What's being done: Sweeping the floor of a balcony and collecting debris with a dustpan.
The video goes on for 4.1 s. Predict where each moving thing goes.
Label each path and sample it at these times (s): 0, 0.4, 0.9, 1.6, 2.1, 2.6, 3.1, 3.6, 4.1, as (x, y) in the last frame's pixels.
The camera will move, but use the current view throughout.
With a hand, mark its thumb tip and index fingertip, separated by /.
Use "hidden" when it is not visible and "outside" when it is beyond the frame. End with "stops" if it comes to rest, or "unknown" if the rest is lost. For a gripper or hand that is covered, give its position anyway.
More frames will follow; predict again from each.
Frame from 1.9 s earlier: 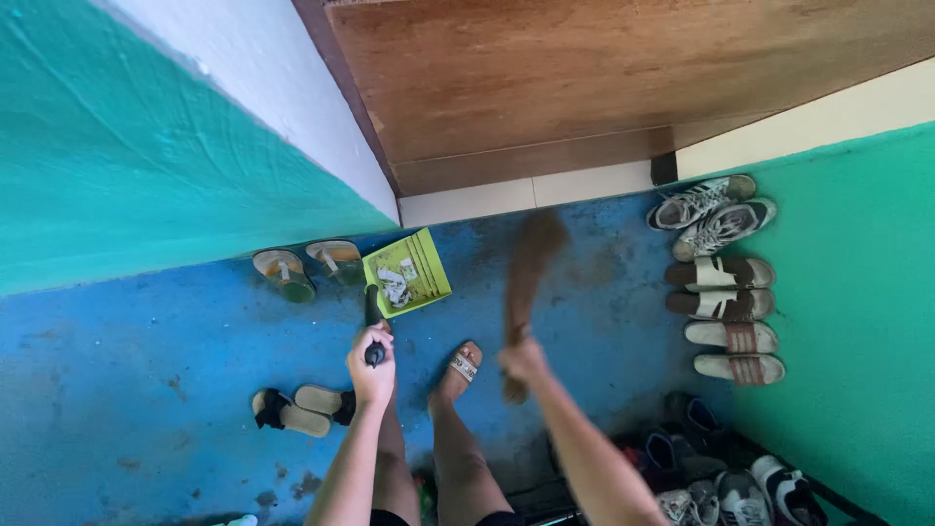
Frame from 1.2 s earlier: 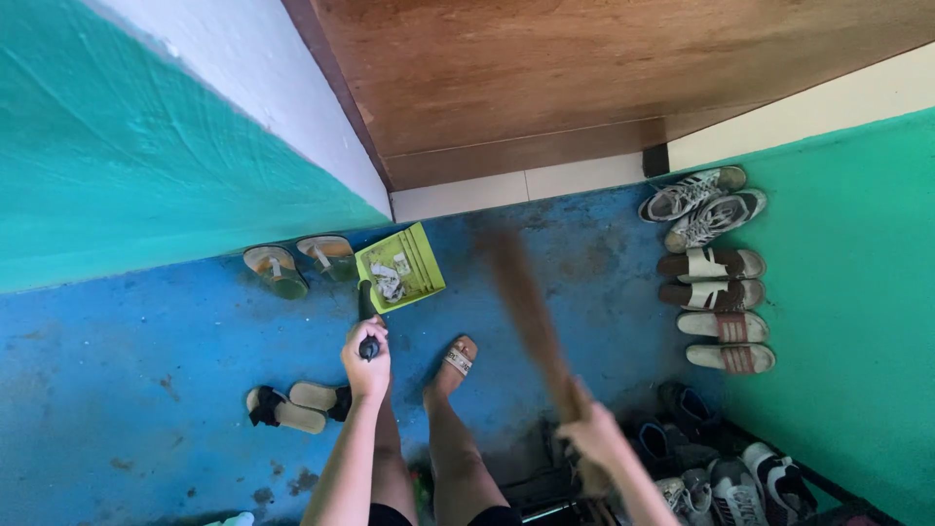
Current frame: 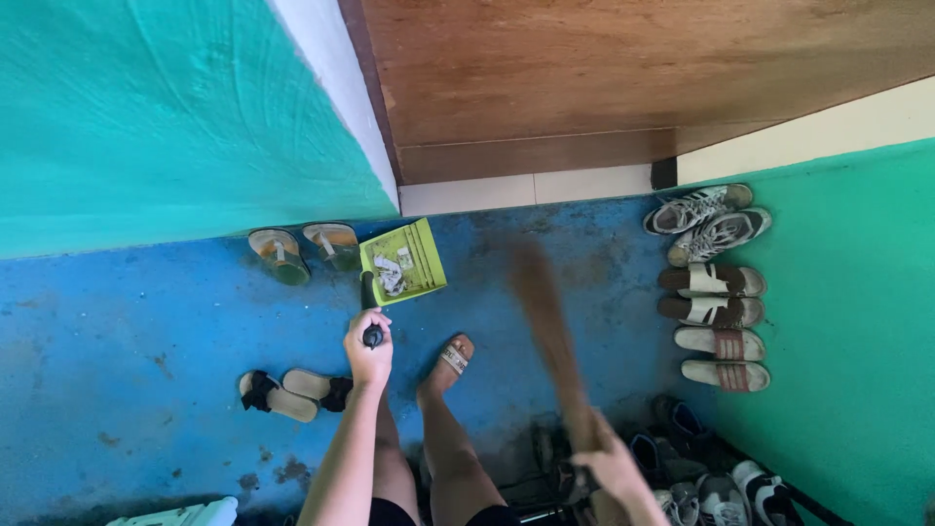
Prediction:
brown stick broom: (562, 368) (576, 355) (414, 381) (605, 391) (441, 362) (452, 411) (513, 377) (403, 408) (568, 434)
lime green dustpan with black handle: (400, 266) (400, 268) (384, 270) (400, 289) (387, 293) (390, 293) (393, 294) (392, 291) (396, 297)
left hand: (382, 328)/(380, 327) (381, 327)/(377, 325) (369, 330)/(365, 330) (376, 350)/(373, 350) (371, 359)/(369, 359) (371, 355)/(367, 356) (370, 354)/(368, 353) (363, 353)/(361, 351) (363, 350)/(361, 350)
right hand: (577, 456)/(594, 408) (551, 387)/(553, 393) (397, 468)/(434, 415) (576, 426)/(593, 411) (405, 422)/(441, 396) outside/(479, 466) (480, 418)/(486, 424) (406, 516)/(435, 454) (553, 507)/(583, 464)

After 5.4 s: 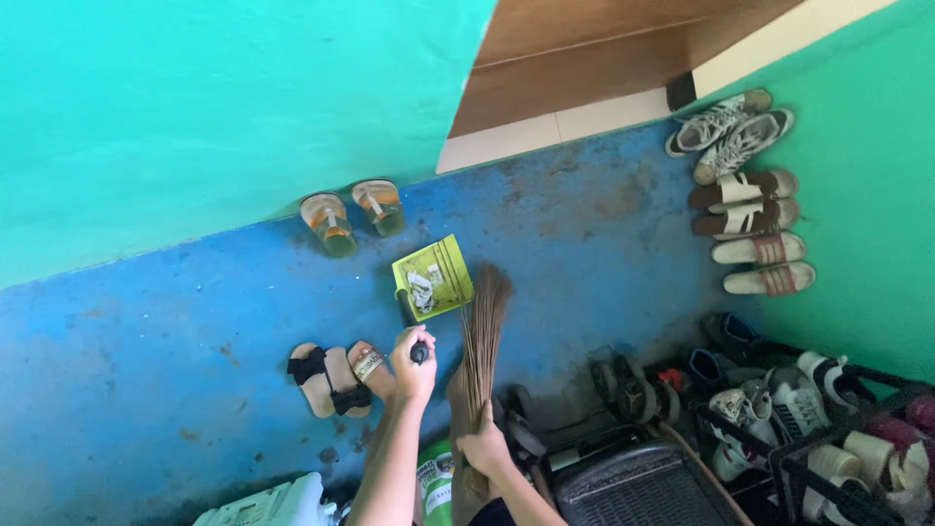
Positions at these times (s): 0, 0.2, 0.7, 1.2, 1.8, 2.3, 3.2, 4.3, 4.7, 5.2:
brown stick broom: (481, 365) (483, 370) (576, 310) (481, 314) (489, 366) (475, 300) (564, 358) (525, 367) (502, 319) (419, 392)
lime green dustpan with black handle: (431, 281) (426, 280) (377, 296) (332, 300) (338, 303) stops
left hand: (427, 345)/(425, 343) (423, 340)/(420, 338) (365, 359)/(359, 363) (341, 359)/(335, 360) (339, 358)/(334, 360) (331, 359)/(324, 360) (332, 358)/(324, 358) (341, 359)/(332, 360) stops
right hand: (462, 443)/(498, 399) (497, 450)/(517, 403) (574, 367)/(591, 331) (467, 372)/(480, 357) (524, 453)/(532, 397) (468, 364)/(480, 351) (556, 414)/(573, 383) (538, 437)/(556, 385) (482, 371)/(493, 376) (451, 486)/(459, 426)

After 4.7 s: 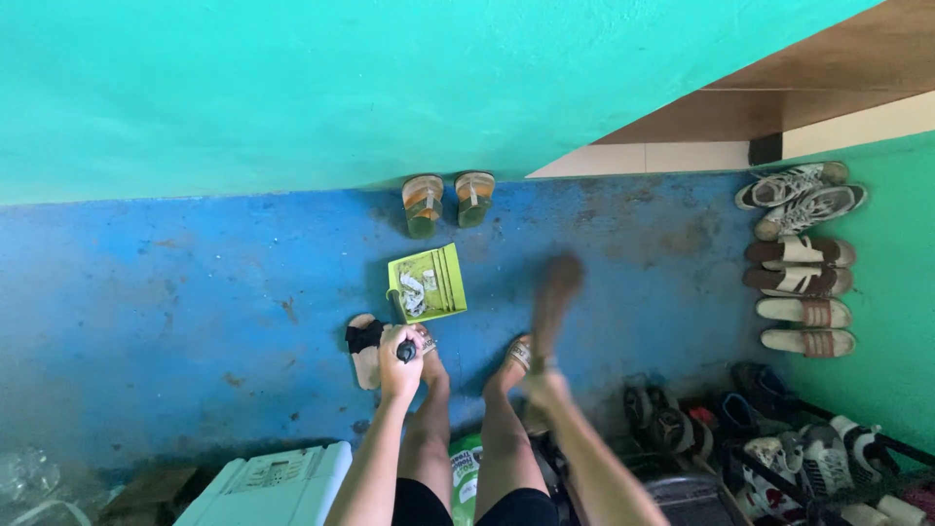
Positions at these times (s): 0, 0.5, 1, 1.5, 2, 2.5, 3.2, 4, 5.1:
brown stick broom: (548, 333) (470, 387) (583, 355) (558, 357) (558, 346) (560, 349) (554, 355) (571, 342) (589, 286)
lime green dustpan with black handle: (425, 286) (424, 288) (424, 289) (423, 292) (421, 297) (419, 300) (419, 307) (413, 303) (374, 253)
left hand: (418, 344)/(414, 343) (418, 344)/(414, 341) (425, 345)/(423, 346) (427, 351)/(425, 352) (430, 357)/(429, 357) (430, 358)/(430, 356) (432, 360)/(431, 358) (415, 352)/(412, 351) (345, 288)/(341, 291)
right hand: (521, 379)/(530, 386) (494, 482)/(502, 427) (578, 432)/(603, 389) (565, 422)/(578, 387) (564, 411)/(580, 373) (566, 413)/(579, 375) (564, 422)/(577, 385) (574, 415)/(591, 376) (564, 314)/(573, 321)

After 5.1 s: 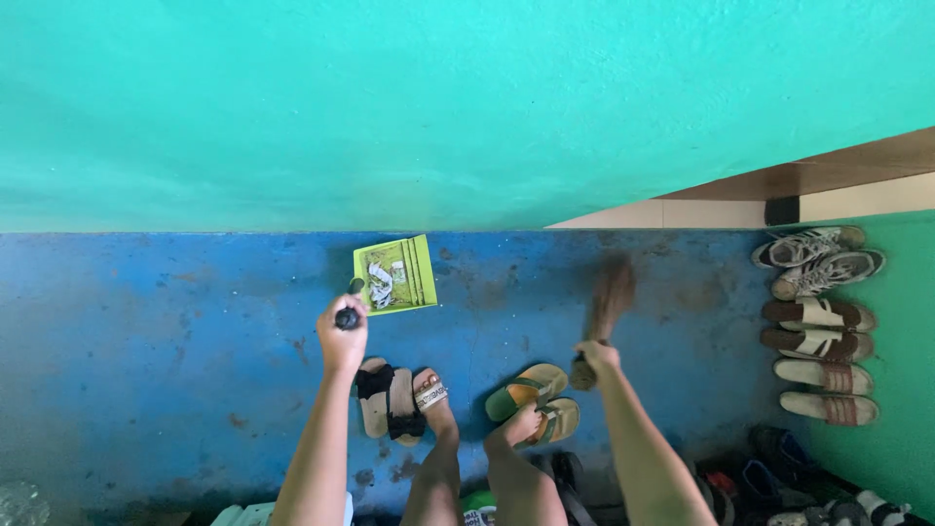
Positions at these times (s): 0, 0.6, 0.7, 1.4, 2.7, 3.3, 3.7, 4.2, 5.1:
brown stick broom: (602, 319) (449, 342) (432, 351) (609, 321) (591, 315) (445, 355) (561, 369) (508, 308) (611, 374)
lime green dustpan with black handle: (393, 276) (377, 267) (372, 265) (380, 262) (382, 262) (383, 262) (386, 262) (378, 259) (375, 261)
left hand: (363, 310)/(359, 312) (347, 303)/(344, 304) (347, 303)/(343, 305) (349, 296)/(345, 299) (348, 303)/(346, 303) (346, 304)/(344, 304) (349, 306)/(347, 305) (345, 307)/(343, 306) (340, 302)/(339, 304)
right hand: (576, 345)/(585, 353) (441, 411)/(460, 375) (431, 426)/(453, 378) (589, 367)/(605, 352) (573, 357)/(584, 352) (454, 428)/(470, 378) (569, 444)/(586, 395) (485, 360)/(495, 366) (602, 419)/(613, 400)

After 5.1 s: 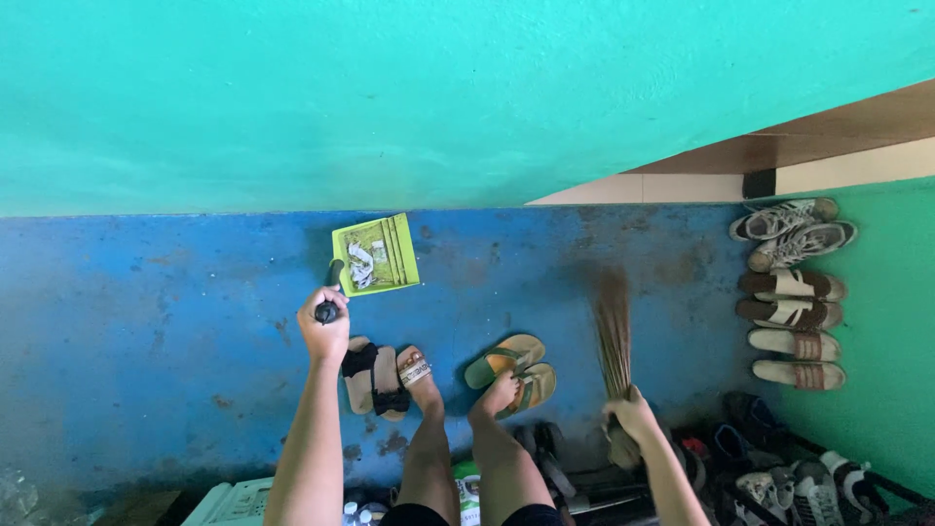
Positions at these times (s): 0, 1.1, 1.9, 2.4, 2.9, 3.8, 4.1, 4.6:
brown stick broom: (615, 362) (583, 360) (440, 317) (508, 354) (541, 293) (572, 352) (578, 319) (398, 347)
right hand: (607, 407)/(618, 387) (595, 427)/(610, 386) (430, 377)/(450, 342) (533, 422)/(529, 395) (513, 322)/(517, 328) (578, 413)/(581, 383) (558, 356)/(565, 356) (397, 421)/(424, 363)

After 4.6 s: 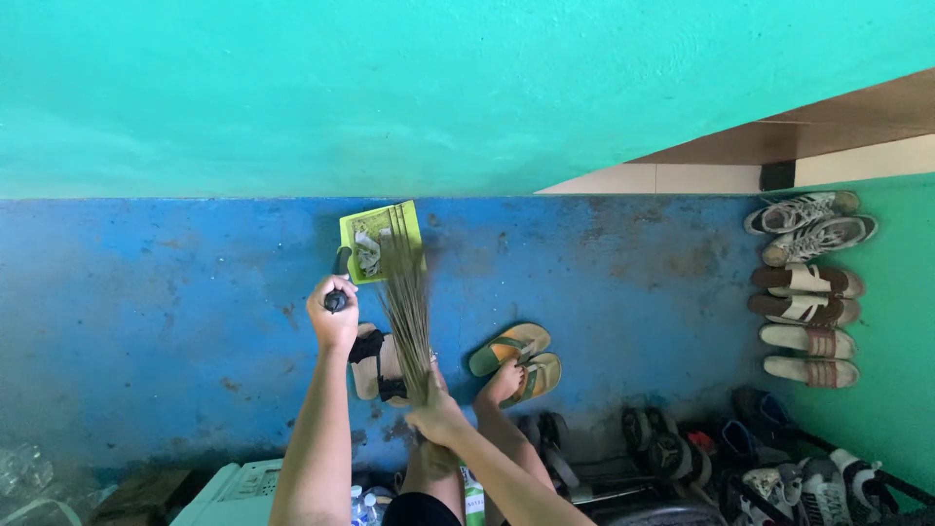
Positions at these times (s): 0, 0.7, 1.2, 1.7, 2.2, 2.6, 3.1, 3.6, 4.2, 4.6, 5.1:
brown stick broom: (413, 343) (614, 322) (456, 297) (463, 354) (589, 305) (466, 292) (483, 341) (606, 302) (420, 330) (530, 368) (615, 340)
lime green dustpan with black handle: (381, 243) (387, 246) (386, 244) (388, 244) (386, 244) (386, 243) (389, 242) (392, 243) (385, 243) (401, 246) (443, 249)
left hand: (348, 289)/(344, 293) (353, 289)/(349, 293) (351, 288)/(348, 291) (350, 289)/(346, 294) (350, 290)/(346, 295) (348, 287)/(345, 293) (352, 288)/(348, 294) (354, 287)/(351, 293) (346, 289)/(343, 293) (342, 282)/(337, 289) (384, 300)/(380, 306)
right hand: (412, 418)/(439, 360) (605, 375)/(628, 340) (436, 373)/(470, 324) (487, 436)/(490, 414) (571, 355)/(595, 331) (449, 344)/(468, 319) (498, 407)/(505, 358) (585, 339)/(592, 337) (401, 402)/(439, 353) (541, 452)/(555, 399) (589, 365)/(600, 358)

